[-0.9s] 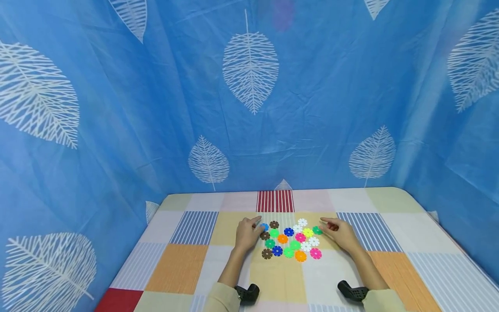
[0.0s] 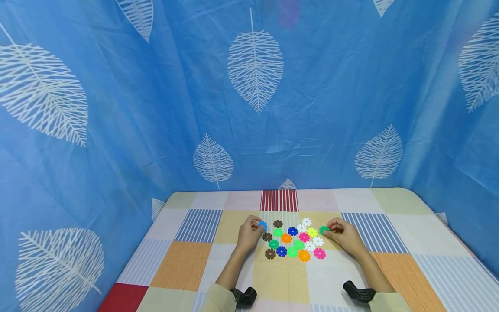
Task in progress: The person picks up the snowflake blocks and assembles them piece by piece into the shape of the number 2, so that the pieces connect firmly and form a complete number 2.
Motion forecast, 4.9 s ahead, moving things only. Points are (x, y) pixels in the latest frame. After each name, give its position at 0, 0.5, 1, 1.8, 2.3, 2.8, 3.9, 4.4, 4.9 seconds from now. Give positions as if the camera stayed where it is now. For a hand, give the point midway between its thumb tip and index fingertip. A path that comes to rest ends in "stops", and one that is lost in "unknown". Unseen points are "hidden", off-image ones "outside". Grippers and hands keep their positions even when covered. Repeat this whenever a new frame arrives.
light blue snowflake block: (263, 225) (272, 222) (281, 223) (282, 224) (272, 225) stops
green snowflake block: (324, 230) (307, 216) (292, 221) (292, 224) (278, 224) (278, 228) stops
left hand: (265, 225) (273, 220) (282, 221) (283, 224) (274, 224) (276, 230) (277, 231) (277, 232) (278, 228)
right hand: (328, 231) (311, 220) (296, 226) (294, 228) (300, 224) (297, 231) (290, 226) (288, 228) (289, 223)

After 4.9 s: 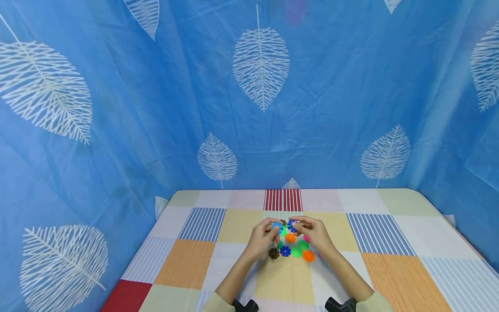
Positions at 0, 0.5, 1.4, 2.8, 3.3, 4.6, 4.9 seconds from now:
light blue snowflake block: (276, 227) (275, 238) (264, 241) (268, 245) (267, 245) (260, 241) (261, 242)
green snowflake block: (284, 228) (280, 232) (267, 233) (272, 238) (271, 238) hidden hidden
dark blue snowflake block: (291, 226) (286, 226) (270, 227) (275, 232) (275, 232) (265, 228) (266, 228)
brown snowflake block: hidden hidden (271, 236) hidden hidden (283, 224) (282, 225)
left hand: (282, 227) (279, 227) (271, 228) (275, 232) (275, 232) (269, 225) (270, 226)
right hand: (294, 222) (290, 224) (281, 223) (287, 231) (285, 233) (286, 222) (286, 223)

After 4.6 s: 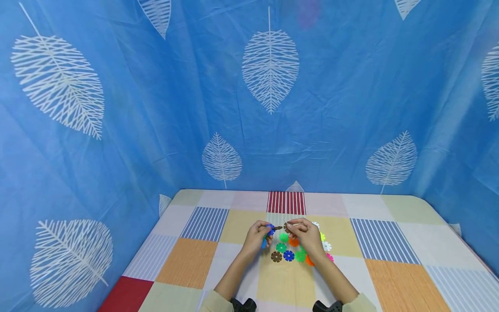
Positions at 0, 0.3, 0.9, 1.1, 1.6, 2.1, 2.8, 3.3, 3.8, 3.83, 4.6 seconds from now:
light blue snowflake block: (264, 244) (265, 244) (267, 245) (266, 246) (263, 248) (263, 255) (264, 261) (264, 261) (265, 260) (265, 259) (267, 264)
dark blue snowflake block: (270, 230) (271, 230) (273, 231) (273, 231) (268, 234) (264, 238) (267, 244) (268, 245) (267, 243) (266, 242) (263, 249)
brown snowflake block: (278, 228) (279, 229) (279, 230) (280, 229) (273, 229) (268, 231) hidden hidden hidden hidden hidden
brown snowflake block: (287, 227) (287, 228) (285, 230) (286, 229) (280, 225) (272, 226) (277, 231) (277, 232) (274, 232) (272, 233) (269, 237)
green snowflake block: (281, 248) (281, 248) (281, 248) (281, 248) (281, 248) (283, 247) (286, 232) (285, 234) (283, 230) (281, 229) (275, 231)
brown snowflake block: (277, 257) (277, 257) (277, 257) (277, 257) (277, 257) (277, 257) (277, 257) (277, 257) (277, 257) (277, 257) (288, 235)
right hand: (291, 225) (290, 226) (290, 229) (290, 228) (288, 230) (285, 247) (290, 235) (290, 238) (285, 239) (283, 241) (291, 236)

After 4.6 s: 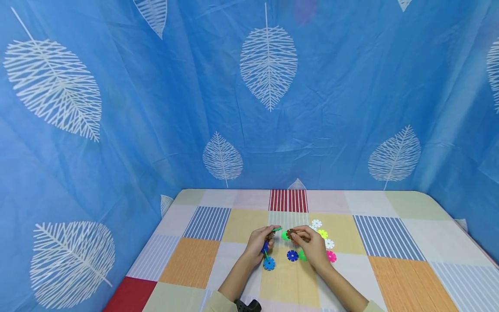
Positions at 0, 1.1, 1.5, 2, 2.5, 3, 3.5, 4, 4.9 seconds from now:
light blue snowflake block: (269, 263) (268, 267) (270, 267) (274, 269) (280, 274) (280, 275) (278, 276) (275, 278) (286, 275)
green snowflake block: (267, 256) (267, 259) (268, 258) (270, 261) (274, 268) (274, 268) (272, 268) (269, 270) (279, 269)
dark blue snowflake block: (265, 248) (268, 250) (268, 250) (268, 251) (268, 261) (267, 261) (266, 261) (264, 263) (272, 263)
brown snowflake block: (271, 236) hidden hidden (272, 240) (271, 245) stops
green snowflake block: (277, 230) (281, 235) (282, 234) (280, 234) (272, 236) stops
brown snowflake block: (290, 234) (289, 235) (288, 234) (287, 230) (277, 230) stops

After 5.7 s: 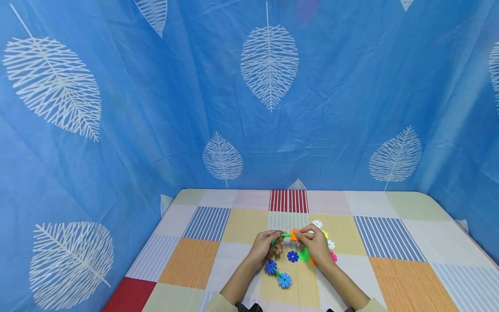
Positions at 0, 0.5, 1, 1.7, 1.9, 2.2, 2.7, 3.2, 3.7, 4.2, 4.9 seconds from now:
light blue snowflake block: (285, 281) (284, 280) (284, 280) (295, 277) (296, 274) (297, 273) (303, 283) (302, 288) (302, 286) stops
green snowflake block: (278, 274) (277, 273) (276, 273) (287, 274) (287, 273) (289, 273) (294, 283) stops
dark blue snowflake block: (271, 268) (270, 266) (269, 266) (278, 272) (279, 272) (280, 274) (286, 283) (283, 286) (284, 284) stops
brown snowflake block: (271, 259) hidden hidden (272, 264) (271, 265) (272, 267) (278, 277) stops
brown snowflake block: (272, 252) (271, 251) (271, 250) (268, 258) (267, 259) (267, 260) (272, 270) stops
green snowflake block: (274, 243) (273, 241) (273, 242) (269, 247) (267, 248) (267, 250) (272, 259) stops
brown snowflake block: (279, 237) (278, 237) (278, 237) (272, 240) (269, 241) (270, 243) (274, 251) stops
light green snowflake block: (286, 235) (285, 233) (284, 234) (276, 235) (273, 235) (273, 237) (276, 244) stops
orange snowflake block: (295, 235) (293, 234) (292, 234) (283, 230) (278, 229) (278, 232) (284, 238) stops
dark blue snowflake block: (292, 257) (292, 257) (292, 257) (292, 257) (292, 257) (292, 255) (292, 238) stops
light green snowflake block: (304, 256) (304, 256) (304, 256) (304, 256) (304, 256) (304, 256) (304, 256) (304, 256) (304, 256) (304, 239) (300, 241)
right hand: (299, 234) (299, 233) (297, 233) (293, 233) (293, 246) (295, 255) (299, 242) (297, 245) (302, 252) (305, 239) (303, 239)

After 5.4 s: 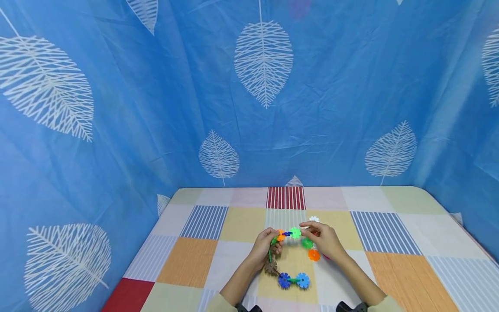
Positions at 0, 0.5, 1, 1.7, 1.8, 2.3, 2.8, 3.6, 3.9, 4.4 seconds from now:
brown snowflake block: (272, 249) (272, 249) (272, 249) (272, 250) (272, 250) (271, 250) (270, 251) (269, 252) (270, 257) (268, 258)
pink snowflake block: hidden (314, 237) (312, 235) (308, 230) (306, 230) (304, 232) (303, 235) (301, 233) (300, 238) (298, 240)
left hand: (280, 236) (280, 236) (280, 237) (283, 236) (283, 236) (283, 235) (283, 236) (285, 238) (289, 233) (293, 234)
right hand: (302, 232) (308, 241) (315, 237) (310, 233) (309, 233) (306, 236) (303, 239) (304, 236) (305, 238) (323, 230)

